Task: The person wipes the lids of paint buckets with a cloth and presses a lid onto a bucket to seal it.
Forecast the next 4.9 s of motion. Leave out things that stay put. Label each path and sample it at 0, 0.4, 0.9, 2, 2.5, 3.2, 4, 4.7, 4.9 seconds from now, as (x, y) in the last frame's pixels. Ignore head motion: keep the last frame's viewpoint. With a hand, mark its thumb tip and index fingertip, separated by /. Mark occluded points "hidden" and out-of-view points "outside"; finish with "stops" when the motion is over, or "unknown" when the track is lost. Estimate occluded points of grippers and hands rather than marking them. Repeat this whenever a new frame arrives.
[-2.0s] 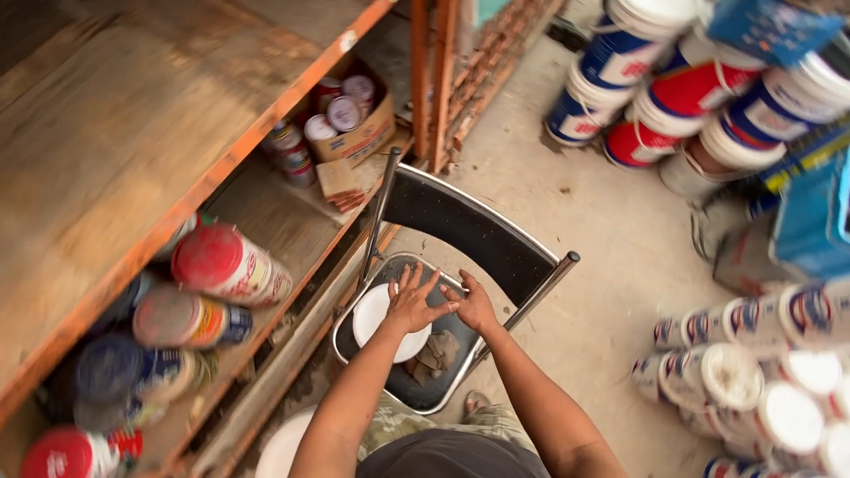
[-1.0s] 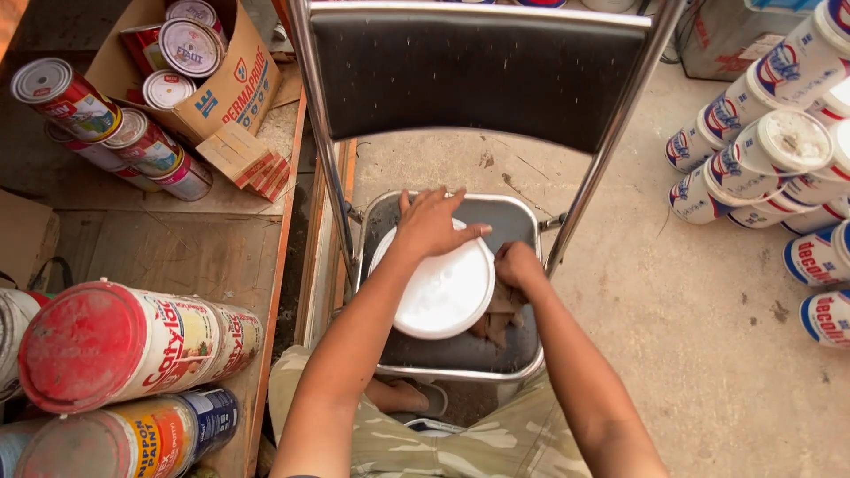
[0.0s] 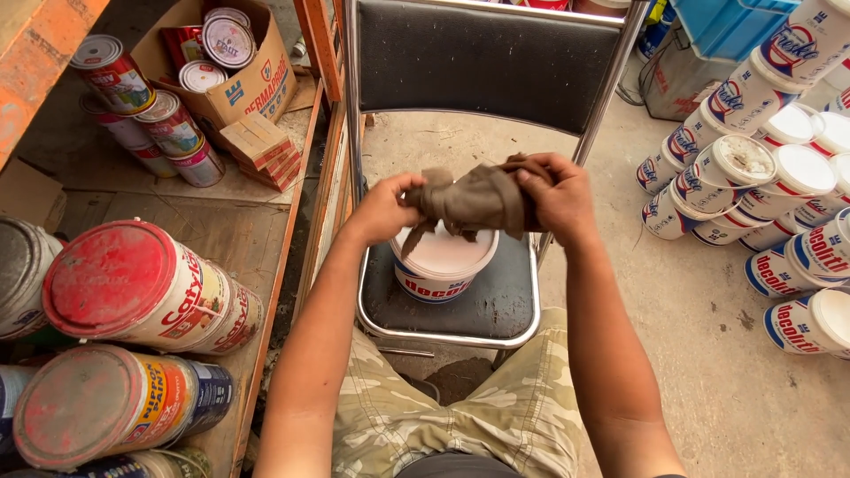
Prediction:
small white Decolith paint bucket: (442, 252) (442, 252) (442, 252) (444, 241) (450, 214) (443, 246) (440, 245) (450, 248) (451, 246)
brown wiping cloth: (471, 199) (450, 215) (471, 213) (458, 209) (438, 230) (505, 190) (491, 193) (501, 179) (499, 179)
left hand: (427, 219)/(435, 190) (429, 218)/(436, 192) (453, 197)/(450, 182) (440, 195)/(434, 191) (417, 224)/(413, 199) (424, 200)/(428, 186) (417, 189)/(411, 182) (425, 215)/(420, 207) (432, 214)/(423, 204)
right hand: (515, 172)/(518, 156) (454, 212)/(462, 183) (461, 194)/(466, 176) (459, 199)/(451, 179) (432, 225)/(430, 240) (433, 210)/(438, 205) (435, 183)/(429, 171) (448, 199)/(441, 183) (453, 204)/(443, 185)

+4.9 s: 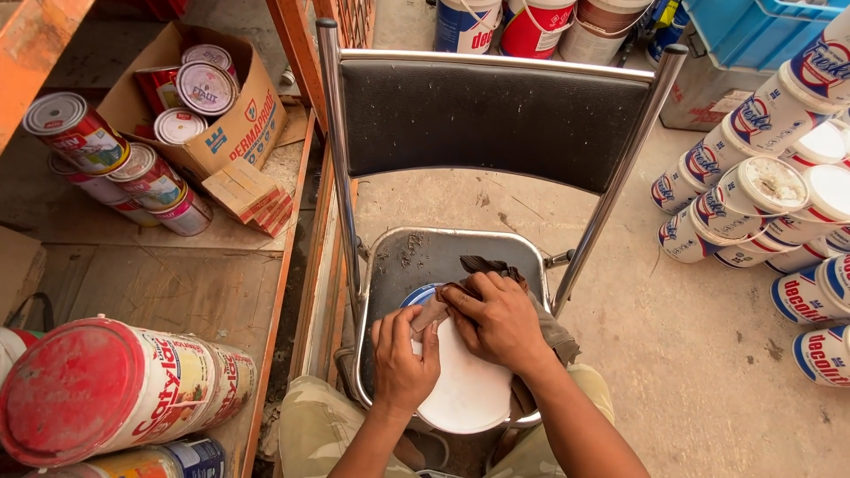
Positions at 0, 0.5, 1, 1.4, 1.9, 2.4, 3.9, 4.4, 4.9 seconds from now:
small white Decolith paint bucket: (454, 369) (446, 342) (446, 326) (442, 326) (443, 332) (447, 344) (449, 342) (449, 375) (449, 375)
brown wiping cloth: (511, 313) (507, 313) (493, 314) (497, 333) (507, 333) (487, 327) (502, 403) (504, 360) (547, 371)
left hand: (431, 325)/(420, 310) (405, 288)/(409, 278) (406, 279)/(414, 265) (405, 280)/(412, 267) (413, 297)/(412, 286) (419, 307)/(415, 284) (411, 316)/(412, 292) (515, 348)/(506, 320) (495, 331)/(469, 316)
right hand: (455, 311)/(443, 288) (444, 276)/(440, 262) (482, 277)/(485, 265) (499, 308)/(508, 293) (431, 385)/(425, 373) (441, 320)/(440, 312) (501, 397)/(486, 399) (510, 330)/(520, 284) (559, 343)/(568, 340)

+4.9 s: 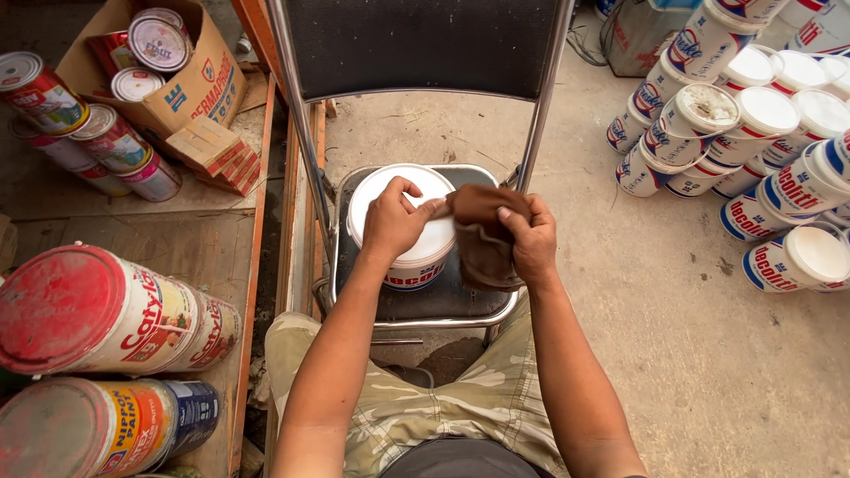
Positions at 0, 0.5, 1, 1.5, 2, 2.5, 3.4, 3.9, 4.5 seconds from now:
brown wiping cloth: (486, 232) (453, 240) (388, 259) (470, 235) (411, 267) (407, 266) (468, 247) (476, 233) (463, 250)
left hand: (439, 205)/(417, 198) (355, 206)/(351, 207) (334, 208)/(338, 211) (356, 216)/(349, 210) (359, 218)/(348, 206) (354, 216)/(350, 210) (410, 248)/(407, 254) stops
right hand: (494, 205)/(502, 204) (426, 262)/(441, 266) (350, 273)/(345, 265) (456, 248)/(462, 246) (375, 283)/(384, 287) (378, 283)/(362, 271) (466, 285)/(466, 275) (466, 250)/(473, 247) (446, 266)/(449, 268)

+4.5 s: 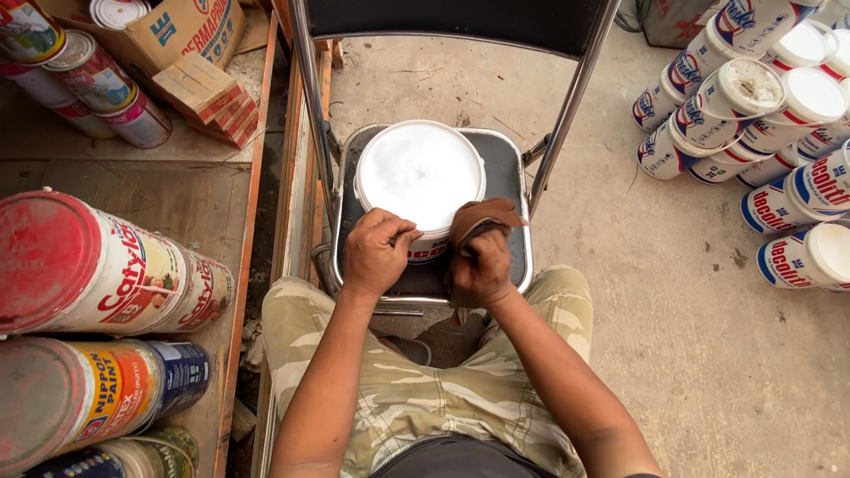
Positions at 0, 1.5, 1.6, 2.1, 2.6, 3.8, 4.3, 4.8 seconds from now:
brown wiping cloth: (483, 228) (485, 237) (497, 225) (501, 212) (420, 234) (432, 234) (508, 203) (496, 226)
left hand: (420, 229)/(413, 229) (465, 266)/(464, 234) (479, 270)/(475, 229) (467, 262)/(466, 233) (360, 245)/(369, 225) (388, 243)/(393, 255) (499, 256)/(486, 229) (470, 256)/(458, 237)
right hand: (462, 245)/(466, 248) (475, 258)/(479, 253) (485, 252)/(491, 247) (491, 217)/(493, 222) (383, 255)/(383, 249) (401, 262)/(400, 253) (495, 224)/(495, 223) (507, 187)/(515, 183)

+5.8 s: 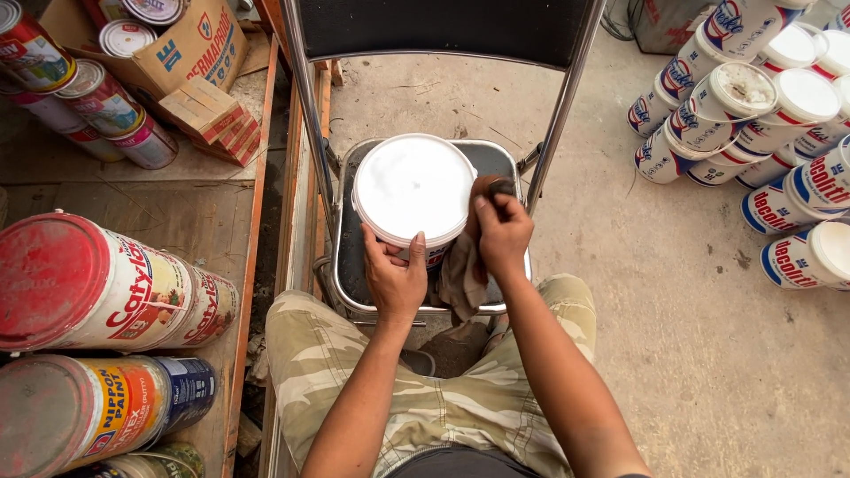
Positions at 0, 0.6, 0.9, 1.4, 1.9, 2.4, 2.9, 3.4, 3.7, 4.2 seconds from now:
brown wiping cloth: (475, 242) (474, 247) (469, 255) (481, 236) (471, 254) (463, 259) (490, 159) (451, 151) (452, 152) (470, 200)
left hand: (422, 238)/(365, 226) (415, 229)/(367, 222) (416, 231)/(369, 222) (415, 231)/(369, 220) (414, 233)/(369, 221) (412, 235)/(368, 225) (412, 237)/(365, 226) (418, 239)/(363, 221) (415, 238)/(365, 220) (383, 216)/(343, 196)
right hand: (479, 200)/(487, 201) (486, 213)/(493, 215) (469, 229)/(483, 229) (479, 214)/(488, 214) (482, 202)/(488, 202) (481, 203)/(486, 203) (496, 142)/(502, 135) (455, 176)/(462, 167) (463, 173)/(467, 175) (447, 219)/(460, 212)

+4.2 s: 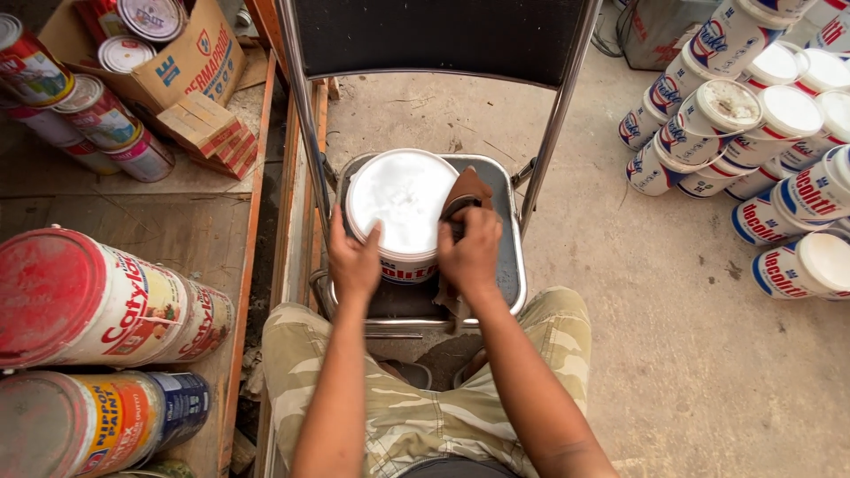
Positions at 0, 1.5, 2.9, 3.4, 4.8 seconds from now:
small white Decolith paint bucket: (404, 212) (410, 212) (406, 207) (406, 210) (385, 211)
brown wiping cloth: (465, 212) (462, 256) (460, 238) (448, 162) (423, 205)
left hand: (380, 229)/(340, 209) (375, 234)/(338, 217) (419, 256)/(380, 231) (418, 245)/(355, 224) (357, 175)/(354, 162)
right hand: (443, 231)/(455, 224) (435, 281)/(456, 269) (463, 235)/(470, 219) (445, 166)/(438, 152) (381, 204)/(389, 177)

